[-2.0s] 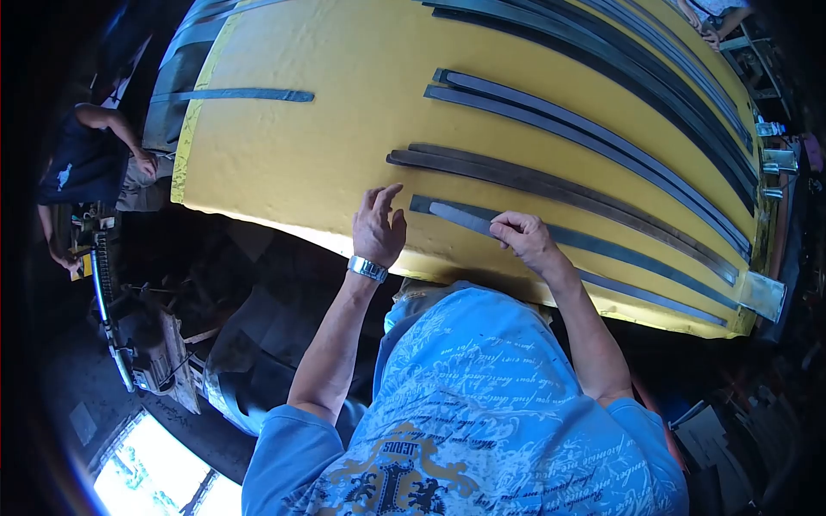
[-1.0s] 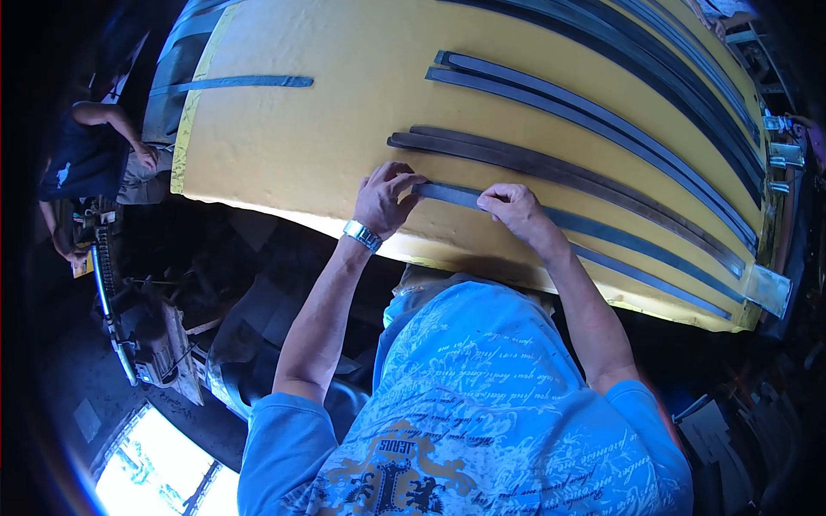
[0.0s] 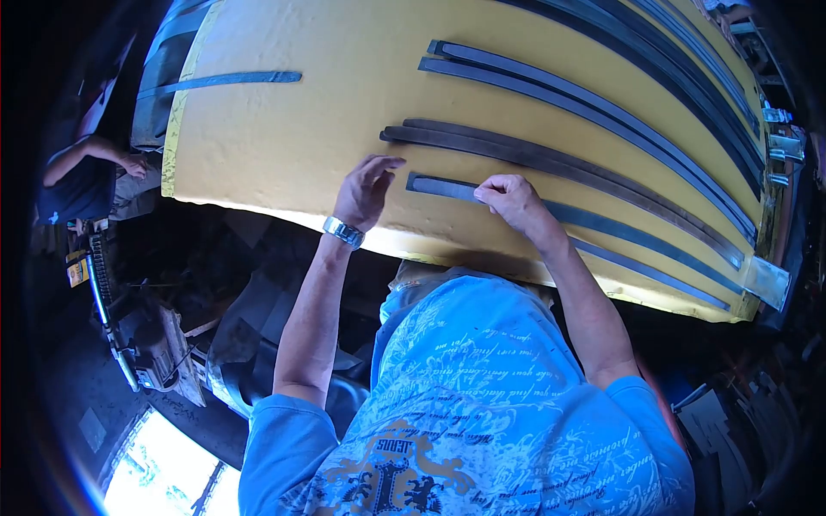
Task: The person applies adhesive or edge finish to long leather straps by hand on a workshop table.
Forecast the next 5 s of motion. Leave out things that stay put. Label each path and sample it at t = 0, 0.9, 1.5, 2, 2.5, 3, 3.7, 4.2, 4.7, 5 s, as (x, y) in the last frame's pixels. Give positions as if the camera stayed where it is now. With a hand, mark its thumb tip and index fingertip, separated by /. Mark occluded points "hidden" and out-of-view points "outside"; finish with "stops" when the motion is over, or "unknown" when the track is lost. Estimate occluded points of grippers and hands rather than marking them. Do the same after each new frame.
narrow grey leather strap: (591, 249) (589, 248) (587, 247) (586, 246) (584, 245) (583, 244) (582, 245) (579, 243) (611, 252) (613, 252)
left hand: (390, 175)/(400, 161) (414, 188)/(417, 175) (417, 186)/(418, 176) (416, 186)/(418, 175) (414, 193)/(418, 168) (416, 185)/(417, 175) (414, 185)/(417, 178) (427, 182)/(428, 170) (465, 196)/(465, 191) (472, 198)/(473, 187)
right hand: (475, 192)/(478, 198) (475, 191)/(479, 196) (476, 191)/(480, 195) (476, 190)/(480, 194) (475, 190)/(480, 194) (475, 189)/(481, 194) (474, 190)/(483, 194) (477, 190)/(480, 192) (532, 211)/(541, 213) (537, 207)/(547, 210)

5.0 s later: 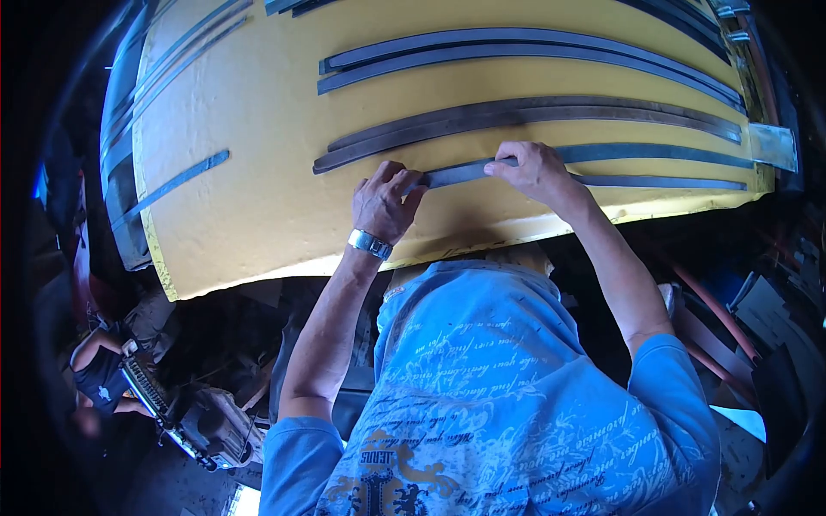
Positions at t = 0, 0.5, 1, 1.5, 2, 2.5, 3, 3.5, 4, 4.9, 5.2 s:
narrow grey leather strap: (589, 179) (580, 177) (580, 174) (579, 173) (578, 169) (537, 161) stops
left hand: (420, 189)/(416, 177) (420, 191)/(416, 183) (420, 189)/(413, 180) (421, 190)/(416, 183) (465, 185)/(469, 171) (481, 175)/(478, 163) (479, 177)/(482, 163) (480, 177)/(491, 162) (477, 178)/(490, 162) (493, 178)/(503, 163) (528, 171)/(523, 164)
right hand: (488, 168)/(502, 166) (485, 170)/(499, 163) (484, 169)/(498, 163) (485, 169)/(498, 162) (483, 169)/(496, 162) (548, 171)/(545, 149) (545, 167)/(543, 152) (545, 167)/(541, 153) (545, 168)/(542, 153) (539, 166)/(538, 157) (545, 166)/(543, 151)

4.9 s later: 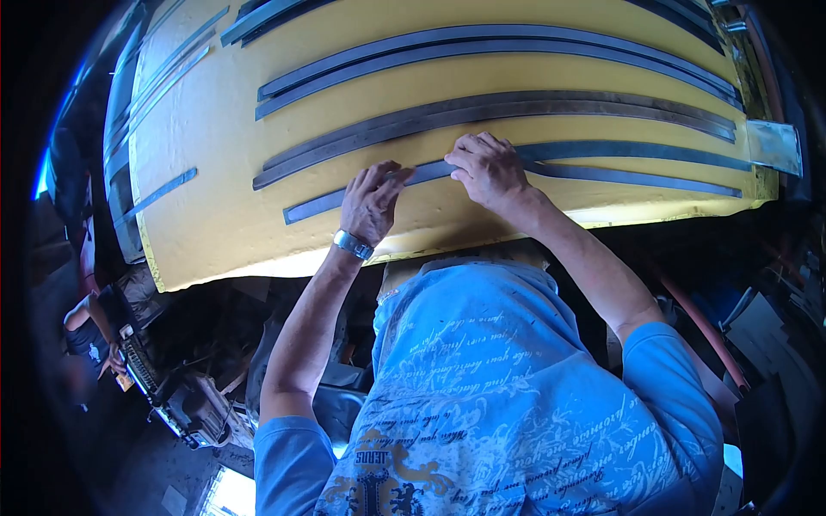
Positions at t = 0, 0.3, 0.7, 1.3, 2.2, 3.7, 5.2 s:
narrow grey leather strap: (441, 168) (446, 168) (497, 157) (498, 157) (495, 158) (478, 164) (519, 157)
left hand: (401, 189)/(410, 174) (437, 179)/(431, 173) (446, 175)/(442, 161) (445, 174)/(442, 161) (450, 177)/(455, 158) (446, 178)/(457, 170) (494, 169)/(489, 162)
right hand: (455, 173)/(453, 164) (460, 173)/(457, 157) (515, 163)/(512, 145) (514, 164)/(512, 151) (511, 163)/(513, 156) (502, 167)/(500, 155) (548, 162)/(547, 148)

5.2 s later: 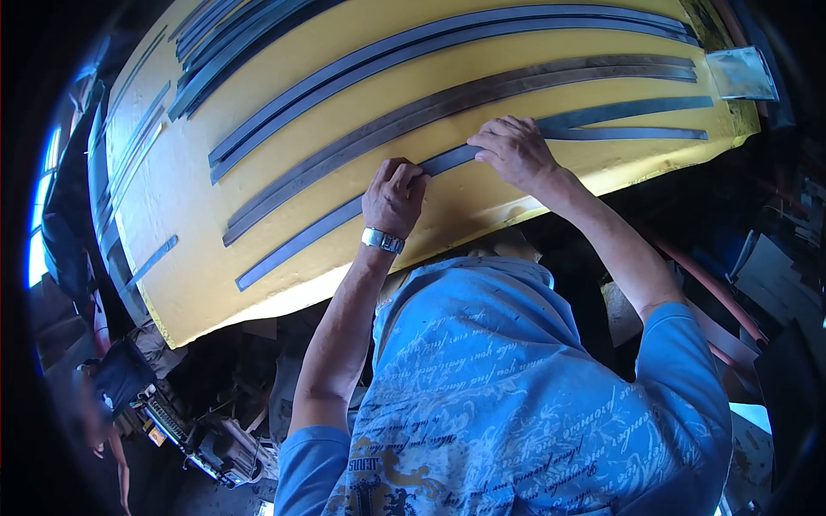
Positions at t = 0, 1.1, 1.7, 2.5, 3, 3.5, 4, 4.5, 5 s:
narrow grey leather strap: (447, 160) (450, 159) (455, 156) (497, 140) (498, 140) (498, 140) (502, 139) (521, 132) (536, 127)
left hand: (423, 179)/(417, 174) (428, 175)/(421, 165) (431, 181)/(441, 165) (476, 156)/(470, 144) (478, 154)/(478, 144) (482, 152)/(479, 144) (485, 164)/(495, 143) (517, 144)/(514, 141) (525, 138)/(521, 126)
right hand: (479, 157)/(475, 143) (479, 157)/(473, 145) (478, 157)/(473, 145) (533, 139)/(527, 126) (531, 138)/(526, 128) (531, 139)/(525, 126) (530, 139)/(524, 127) (555, 138)/(546, 119) (576, 129)/(571, 113)

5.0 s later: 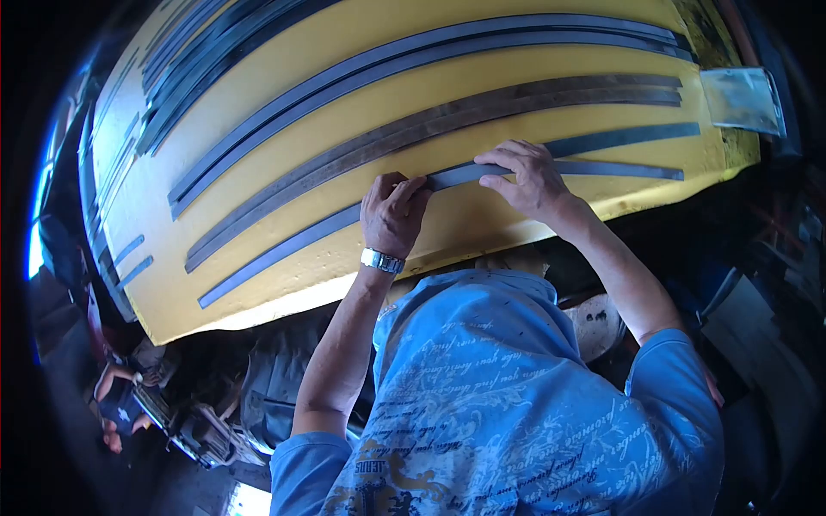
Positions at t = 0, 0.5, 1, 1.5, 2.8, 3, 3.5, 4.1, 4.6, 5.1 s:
narrow grey leather strap: (436, 181) (436, 181) (437, 181) (444, 178) (405, 194) (406, 193) (408, 191) (407, 192) (434, 182) (378, 220)
wide dark teal leather strap: (436, 174) (436, 174) (436, 174) (436, 174) (436, 174) (436, 174) (436, 174) (436, 174) (472, 167) (402, 214)
left hand: (424, 192)/(419, 180) (426, 193)/(419, 180) (426, 193)/(419, 180) (426, 197)/(434, 183) (478, 176)/(473, 164) (479, 173)/(473, 161) (478, 177)/(483, 163) (478, 178)/(485, 165) (419, 212)/(410, 182) (451, 200)/(451, 191)
right hand: (486, 180)/(482, 160) (488, 174)/(482, 159) (487, 173)/(482, 159) (485, 174)/(481, 163) (530, 161)/(532, 154) (531, 162)/(534, 156) (531, 162)/(533, 157) (530, 163)/(531, 156) (530, 163)/(532, 155) (489, 191)/(483, 173)

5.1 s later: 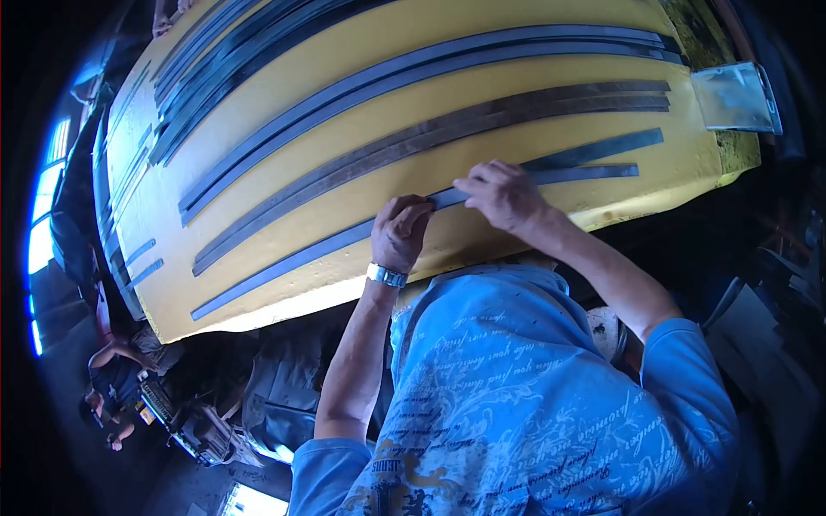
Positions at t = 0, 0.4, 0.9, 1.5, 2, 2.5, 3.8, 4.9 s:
narrow grey leather strap: (361, 232) (365, 230) (369, 229) (377, 224) (389, 218) (397, 216) (404, 214) (452, 197)
wide dark teal leather strap: (361, 226) (380, 218) (387, 217) (400, 210) (419, 196) (459, 181) (466, 170) (571, 144)
left hand: (430, 213)/(429, 205) (437, 209)/(430, 197) (438, 208)/(442, 197) (441, 207)/(447, 196) (470, 199)/(468, 194) (474, 197)/(476, 184) (475, 201)/(484, 184) (525, 182)/(521, 169)
right hand: (466, 204)/(459, 188) (496, 192)/(490, 176) (497, 193)/(491, 177) (496, 191)/(490, 177) (503, 190)/(498, 174) (532, 181)/(529, 169) (532, 182)/(533, 175) (580, 166)/(576, 158)

